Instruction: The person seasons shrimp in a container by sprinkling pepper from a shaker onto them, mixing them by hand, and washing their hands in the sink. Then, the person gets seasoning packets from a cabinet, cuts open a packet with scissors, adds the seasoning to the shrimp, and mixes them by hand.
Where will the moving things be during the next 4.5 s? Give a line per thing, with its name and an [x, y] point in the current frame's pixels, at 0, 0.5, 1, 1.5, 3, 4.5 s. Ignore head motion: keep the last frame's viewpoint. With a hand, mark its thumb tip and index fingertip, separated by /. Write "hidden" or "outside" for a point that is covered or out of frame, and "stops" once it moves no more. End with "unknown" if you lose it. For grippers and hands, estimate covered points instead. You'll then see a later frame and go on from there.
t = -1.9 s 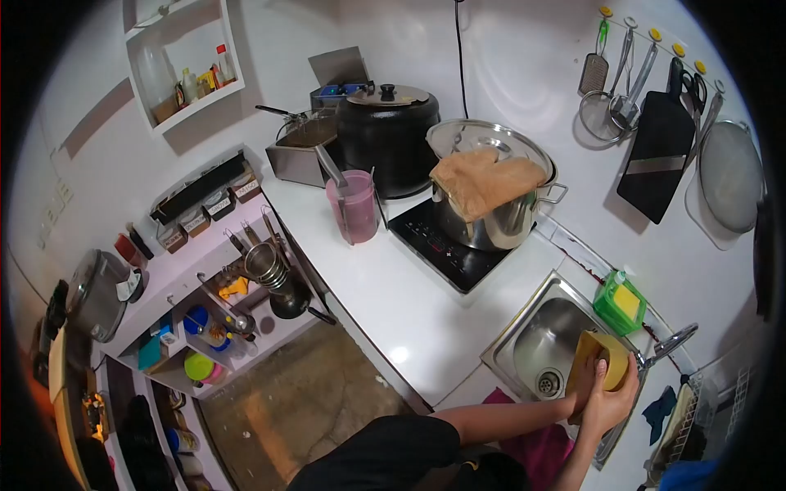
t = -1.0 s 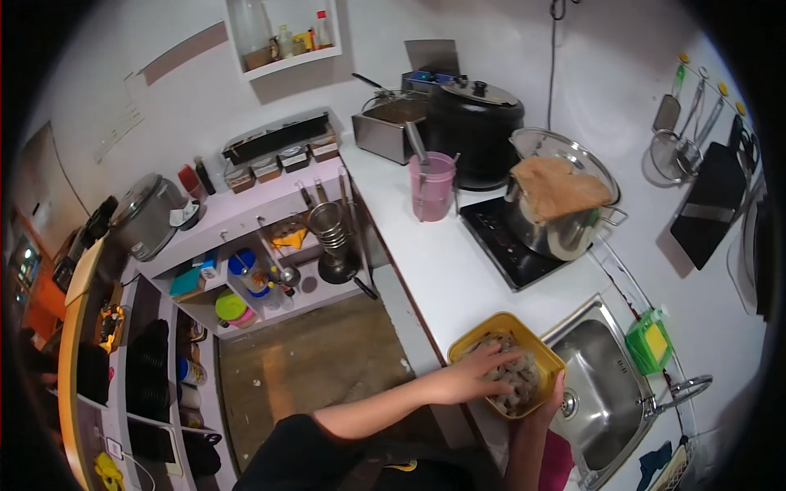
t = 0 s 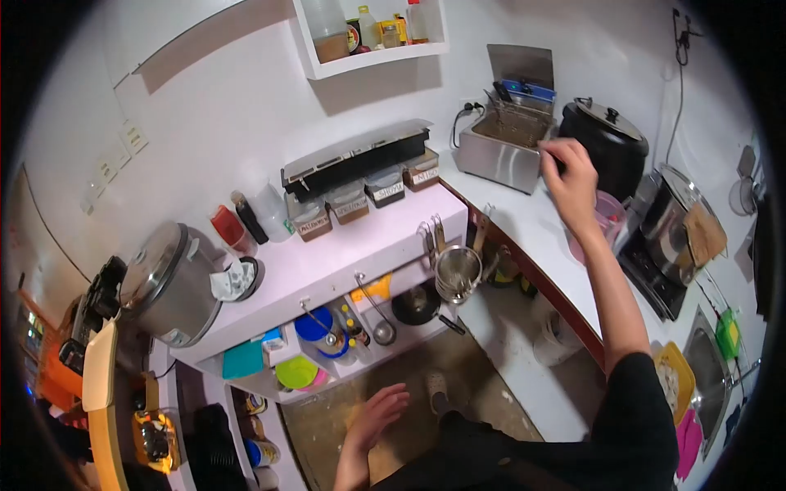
glass pepper shaker: [400, 29] [397, 36] [398, 38] [367, 119] [674, 385] [709, 385]
metal shaker cap: hidden hidden [390, 27] [357, 98] [686, 381] [720, 379]
left hand: [396, 397]/[402, 387] [330, 300]/[334, 302] [321, 274]/[326, 274] [311, 238]/[307, 229] [680, 408]/[687, 380] [714, 400]/[717, 384]
right hand: [548, 157]/[547, 147] [382, 25]/[401, 26] [381, 32]/[395, 26] [349, 106]/[361, 94] [699, 403]/[709, 404] [701, 429]/[703, 429]

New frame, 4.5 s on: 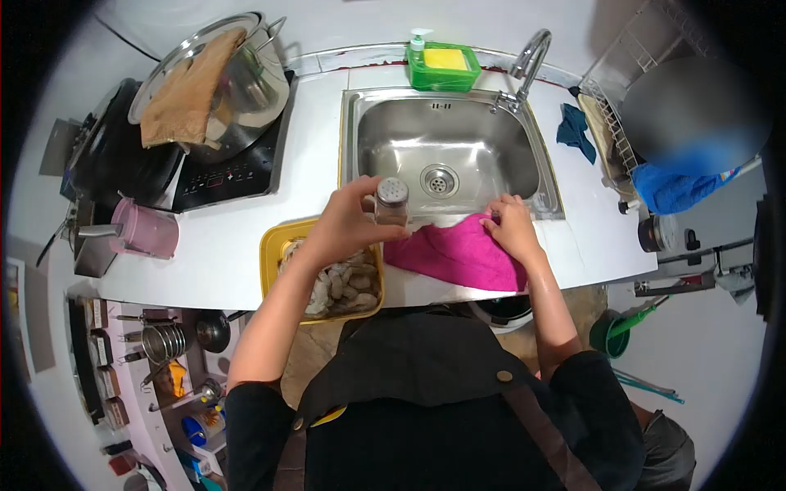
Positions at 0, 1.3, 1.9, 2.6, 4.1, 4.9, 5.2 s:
glass pepper shaker: [391, 204] [461, 227] [416, 226] [353, 245] [239, 324] [246, 303] [259, 264]
metal shaker cap: [392, 190] hidden [425, 212] [365, 230] [213, 318] [269, 228] [406, 178]
pink cloth: [457, 254] [507, 234] [484, 258] [496, 258] stops
left hand: [408, 234]/[400, 197] [478, 257]/[476, 231] [432, 262]/[433, 230] [381, 277]/[371, 221] [272, 347]/[253, 323] [267, 314]/[234, 290] [260, 278]/[248, 245]
right hand: [486, 220]/[493, 214] [480, 199]/[485, 207] [514, 200]/[524, 192] [361, 255]/[343, 225] [233, 321]/[202, 320] [281, 246]/[248, 224] [409, 198]/[397, 169]

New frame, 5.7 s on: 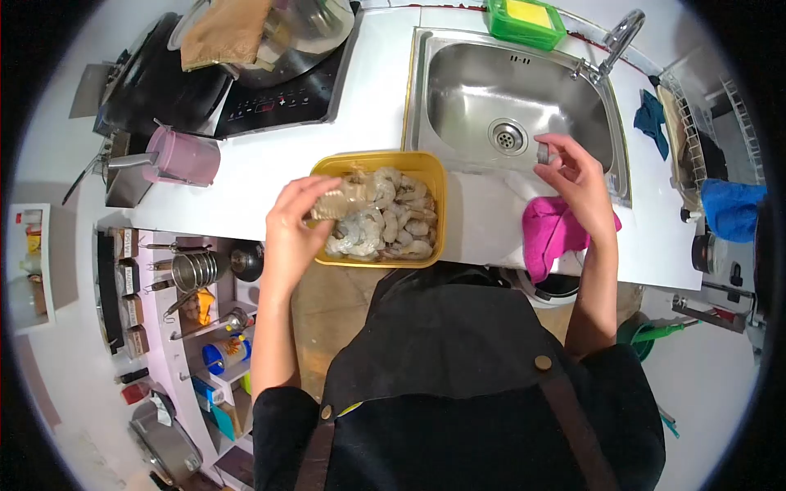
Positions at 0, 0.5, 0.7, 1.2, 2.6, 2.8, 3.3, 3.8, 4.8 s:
glass pepper shaker: [336, 200] [310, 228] [291, 243] [299, 238] [291, 236] [278, 243] [296, 222] [337, 184] [289, 231]
metal shaker cap: [543, 152] [528, 156] [520, 155] [504, 153] [506, 160] [501, 159] [504, 163] [535, 177] [384, 182]
left hand: [323, 218]/[337, 182] [304, 248]/[305, 209] [283, 262]/[282, 226] [293, 260]/[289, 220] [290, 256]/[291, 219] [275, 261]/[272, 228] [290, 239]/[290, 203] [328, 203]/[336, 164] [297, 250]/[283, 214]
right hand: [538, 172]/[538, 142] [522, 173]/[522, 142] [514, 173]/[514, 143] [503, 172]/[501, 141] [503, 179]/[503, 148] [496, 177]/[496, 148] [500, 181]/[501, 149] [528, 194]/[532, 165] [398, 198]/[377, 162]

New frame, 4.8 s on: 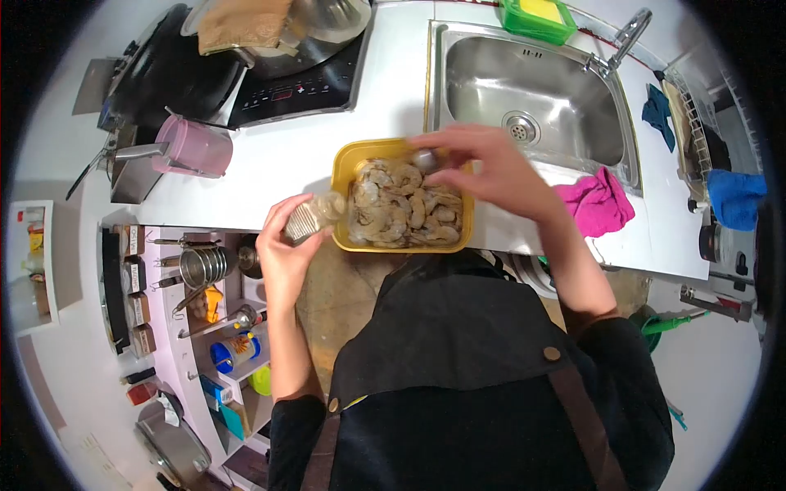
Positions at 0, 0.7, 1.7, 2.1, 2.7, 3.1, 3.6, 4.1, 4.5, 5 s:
yellow plastic container of shrimp: [403, 196] [403, 196] [411, 195] [532, 146] [547, 105] [543, 96] [613, 122] [581, 115] [554, 122] [558, 113]
glass pepper shaker: [314, 216] [270, 174] [276, 166] stops
metal shaker cap: [425, 161] [259, 170] [262, 160] stops
left hand: [322, 235]/[310, 198] [290, 175]/[268, 163] [359, 215]/[353, 185] [468, 189]/[472, 135] [493, 112]/[500, 76] [477, 106]/[468, 76] [399, 152]/[361, 130] [546, 77]/[541, 77] [507, 86]/[511, 92] [514, 79]/[512, 84]
right hand: [435, 178]/[415, 142] [274, 155]/[277, 112] [470, 219]/[478, 174] [597, 191]/[591, 137] [610, 122]/[590, 114] [606, 124]/[579, 112] [670, 167]/[651, 144] [633, 144]/[622, 126] [613, 132]/[589, 122] [614, 125]/[588, 119]

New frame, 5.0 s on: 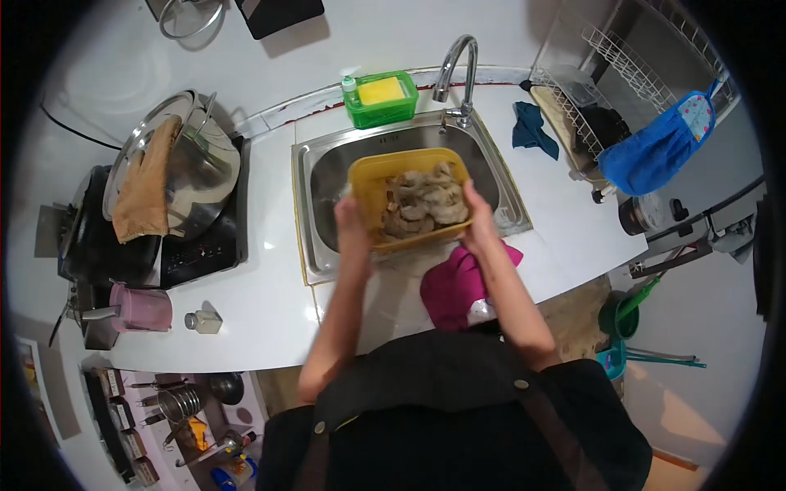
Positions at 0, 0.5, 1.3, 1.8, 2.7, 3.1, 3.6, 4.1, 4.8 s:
yellow plastic container of shrimp: [410, 200] [428, 198] [406, 184] [405, 198] stops
left hand: [347, 200]/[357, 196] [369, 199]/[372, 192] [348, 189]/[352, 180] [431, 221]/[445, 189] [409, 208]/[413, 173] [383, 215]/[386, 179] [406, 209]/[400, 177] [440, 195]/[424, 183] [412, 221]/[407, 182]
right hand: [468, 182]/[446, 186] [478, 181]/[458, 180] [463, 175]/[449, 164] [465, 187]/[448, 176] [460, 185]/[445, 172] [464, 186]/[449, 173] [462, 185]/[446, 172] [457, 186]/[438, 175] [467, 186]/[448, 173]

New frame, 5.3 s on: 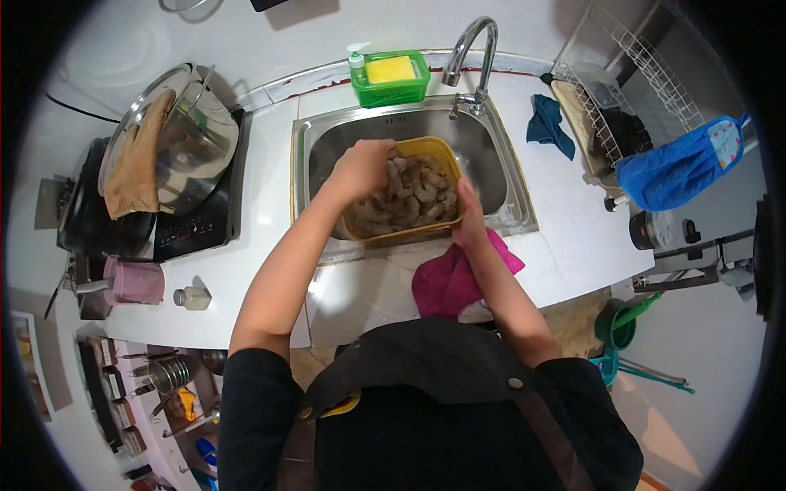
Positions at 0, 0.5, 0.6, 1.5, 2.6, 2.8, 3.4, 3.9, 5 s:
left hand: [386, 182]/[392, 154] [428, 213]/[438, 200] [424, 213]/[436, 199] [394, 190]/[403, 150] [421, 184]/[431, 164] [435, 206]/[443, 180] [404, 160]/[399, 156] [438, 222]/[438, 201] [397, 205]/[403, 168]

